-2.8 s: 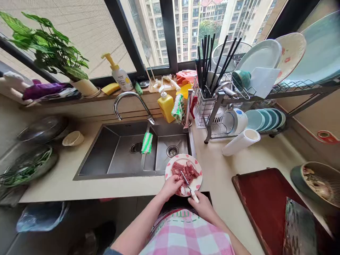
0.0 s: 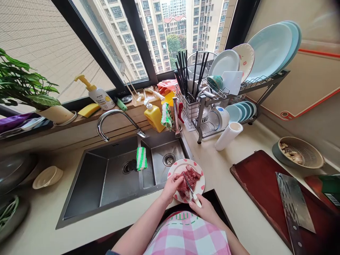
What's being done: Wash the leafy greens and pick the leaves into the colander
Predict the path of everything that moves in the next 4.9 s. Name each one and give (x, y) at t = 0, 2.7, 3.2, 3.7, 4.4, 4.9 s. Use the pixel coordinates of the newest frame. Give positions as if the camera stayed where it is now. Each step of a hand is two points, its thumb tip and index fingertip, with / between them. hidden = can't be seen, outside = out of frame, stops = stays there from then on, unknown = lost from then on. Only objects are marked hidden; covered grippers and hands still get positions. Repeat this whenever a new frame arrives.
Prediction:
white-handled kitchen scissors: (194, 196) (191, 198) (201, 191) (215, 195) stops
left hand: (185, 176)/(185, 179) (187, 192)/(186, 192) (177, 175)/(178, 171) (188, 177)/(189, 179) (198, 184)/(197, 176) (193, 178)/(194, 180)
right hand: (191, 203)/(192, 203) (189, 206)/(190, 206) (197, 197)/(197, 199) (210, 201)/(211, 204) (213, 202)/(214, 205) (214, 203)/(214, 205)

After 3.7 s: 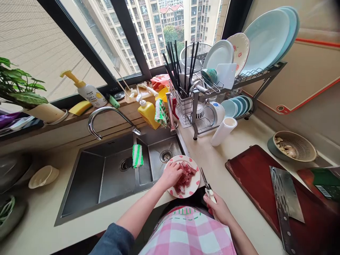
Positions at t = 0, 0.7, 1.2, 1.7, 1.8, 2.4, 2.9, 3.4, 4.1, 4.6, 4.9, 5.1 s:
white-handled kitchen scissors: (209, 190) (211, 191) (210, 190) (200, 194) (199, 194) (194, 193) (193, 194) (193, 194) (191, 190) (191, 187) (191, 192) (191, 192)
left hand: (182, 173)/(183, 175) (193, 179)/(192, 172) (188, 174)/(189, 175) (177, 168)/(175, 171) (182, 172)/(176, 171) (182, 173)/(177, 172) (184, 177)/(177, 174) (182, 173)/(179, 174) unknown
right hand: (204, 195)/(205, 198) (207, 197)/(208, 200) (207, 198)/(207, 199) (199, 202)/(200, 201) (197, 203)/(198, 202) (191, 203)/(192, 199) stops

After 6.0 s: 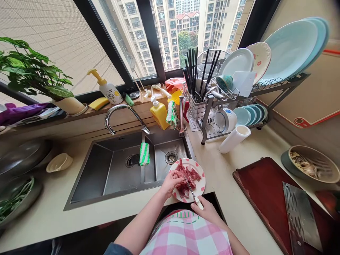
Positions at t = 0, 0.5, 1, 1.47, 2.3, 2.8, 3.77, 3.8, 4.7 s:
white-handled kitchen scissors: (195, 198) (196, 199) (195, 199) (193, 194) (199, 210) (203, 209) (212, 208) (213, 209) (216, 212)
left hand: (186, 179)/(181, 174) (187, 181)/(182, 177) (188, 185)/(185, 182) (189, 181)/(186, 183) (183, 199)/(182, 191) (182, 185)/(181, 188) (185, 175)/(187, 173) (187, 174)/(189, 173) (191, 170)/(192, 169)
right hand: (192, 205)/(196, 207) (192, 206)/(196, 207) (192, 206)/(195, 207) (189, 200)/(190, 200) (200, 220)/(204, 220) (202, 218)/(207, 219) (209, 216)/(214, 220) (210, 217)/(215, 221) (213, 220)/(218, 224)

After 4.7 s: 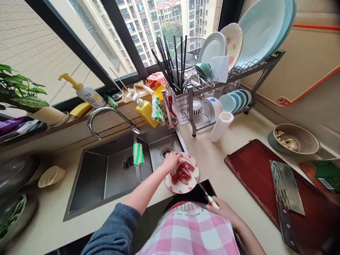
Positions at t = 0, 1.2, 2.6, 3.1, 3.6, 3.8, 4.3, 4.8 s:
white-handled kitchen scissors: (209, 198) (206, 198) (203, 193) (209, 195) (215, 196) (214, 196) (208, 194) (206, 195)
left hand: (182, 163)/(183, 161) (183, 181)/(184, 180) (180, 167)/(178, 167) (190, 170)/(190, 170) (193, 171)/(193, 170) (192, 168)/(190, 169) (182, 161)/(178, 163) (174, 161)/(174, 160)
right hand: (207, 205)/(212, 208) (204, 206)/(210, 208) (200, 202)/(204, 202) unknown

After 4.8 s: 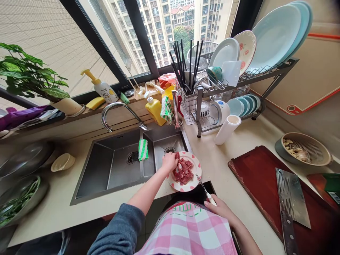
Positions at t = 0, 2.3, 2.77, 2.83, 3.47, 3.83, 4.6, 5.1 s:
white-handled kitchen scissors: (208, 195) hidden hidden hidden (126, 143) (122, 140) (143, 158) (128, 142)
raw meat pieces: (183, 171) (189, 167) stops
left hand: (178, 159)/(178, 158) (139, 123)/(147, 127) (138, 124)/(145, 125) (136, 128)/(141, 129) (118, 136)/(117, 139) (116, 135)/(119, 139) unknown

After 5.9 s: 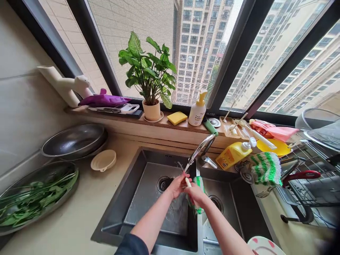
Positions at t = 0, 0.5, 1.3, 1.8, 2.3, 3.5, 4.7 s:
white-handled kitchen scissors: (187, 181) (182, 179) (182, 189) (205, 222) (212, 251) (326, 196) (326, 196)
white plate with pink dots: (266, 248) (266, 248) (266, 248) (266, 248) (266, 248) (266, 248) outside
left hand: (185, 172)/(189, 177) (190, 175)/(193, 180) (185, 178)/(186, 185) (217, 217)/(214, 224) (215, 226)/(223, 241) outside outside
right hand: (185, 189)/(185, 187) (186, 188)/(189, 174) (197, 196)/(194, 188) (214, 247)/(214, 230) outside/(223, 249) outside unknown

